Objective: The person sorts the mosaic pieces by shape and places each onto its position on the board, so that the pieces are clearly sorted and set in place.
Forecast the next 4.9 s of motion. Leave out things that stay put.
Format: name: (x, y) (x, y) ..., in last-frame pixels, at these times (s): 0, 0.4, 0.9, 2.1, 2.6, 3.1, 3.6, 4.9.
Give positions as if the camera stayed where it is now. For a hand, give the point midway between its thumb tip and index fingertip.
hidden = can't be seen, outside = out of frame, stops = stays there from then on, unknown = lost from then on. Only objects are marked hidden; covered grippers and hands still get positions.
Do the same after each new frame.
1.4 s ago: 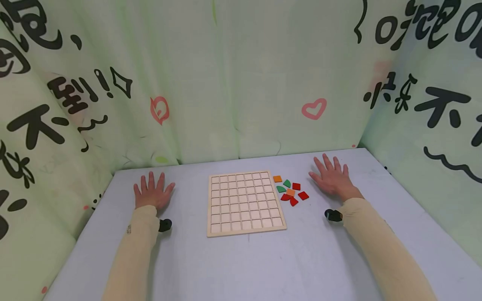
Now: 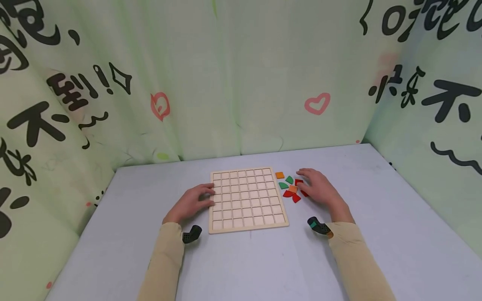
red square tile: (298, 181) (298, 182) (299, 182) (281, 178) (264, 180) (252, 181) (241, 186) (234, 189)
right hand: (302, 178) (303, 181) (302, 181) (284, 178) (268, 179) (256, 180) (245, 186) (240, 187)

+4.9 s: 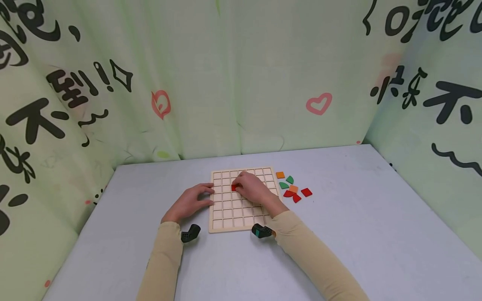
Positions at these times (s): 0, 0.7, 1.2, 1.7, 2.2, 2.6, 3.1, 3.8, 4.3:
right hand: (240, 186) (241, 185) (241, 185) (241, 185) (244, 182) (261, 177) (288, 175) (285, 173) (285, 172)

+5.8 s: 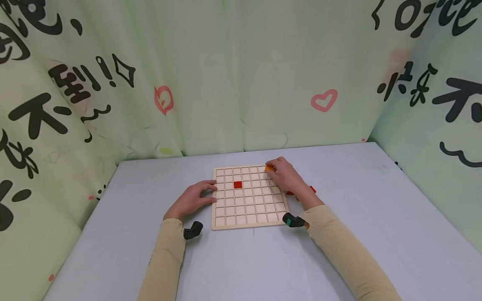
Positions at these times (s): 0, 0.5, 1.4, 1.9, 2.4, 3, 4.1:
orange square tile: (269, 169) (255, 177) (252, 181) (250, 183) (249, 183) stops
right hand: (273, 167) (259, 177) (256, 180) (255, 181) stops

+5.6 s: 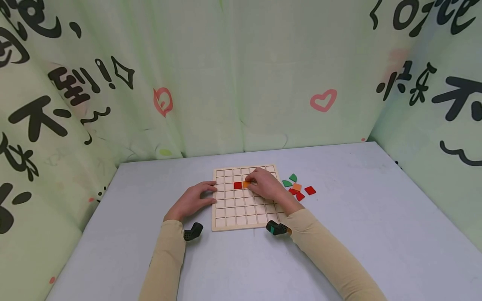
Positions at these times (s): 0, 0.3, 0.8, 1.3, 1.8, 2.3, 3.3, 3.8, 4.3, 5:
orange square tile: (297, 186) (297, 186) (297, 186) (297, 186) (297, 187) (298, 187) (300, 185) (297, 182) (280, 184) (260, 186)
right hand: (253, 182) (253, 182) (268, 178) (301, 180) (305, 186) (304, 185) (304, 184) (300, 181) (283, 183) (264, 185)

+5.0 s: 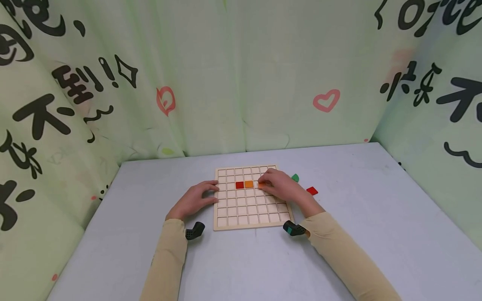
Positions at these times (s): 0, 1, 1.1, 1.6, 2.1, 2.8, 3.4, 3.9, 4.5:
right hand: (266, 185) (263, 183) (263, 183) (263, 183) (263, 183) (263, 183) (263, 183) (272, 179) (305, 183)

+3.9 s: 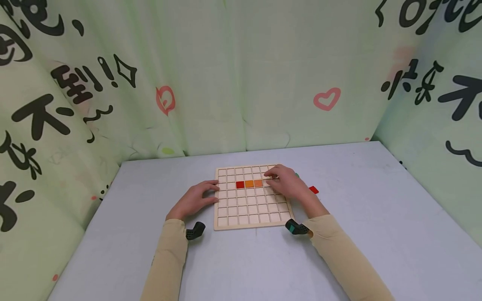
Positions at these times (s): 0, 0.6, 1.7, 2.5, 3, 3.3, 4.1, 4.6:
red square tile: (314, 190) hidden (312, 193) (311, 192) (312, 190) (312, 190) (290, 183) (271, 182)
right hand: (272, 178) (306, 182) (314, 192) (314, 193) (314, 190) (313, 190) (293, 184) (275, 182)

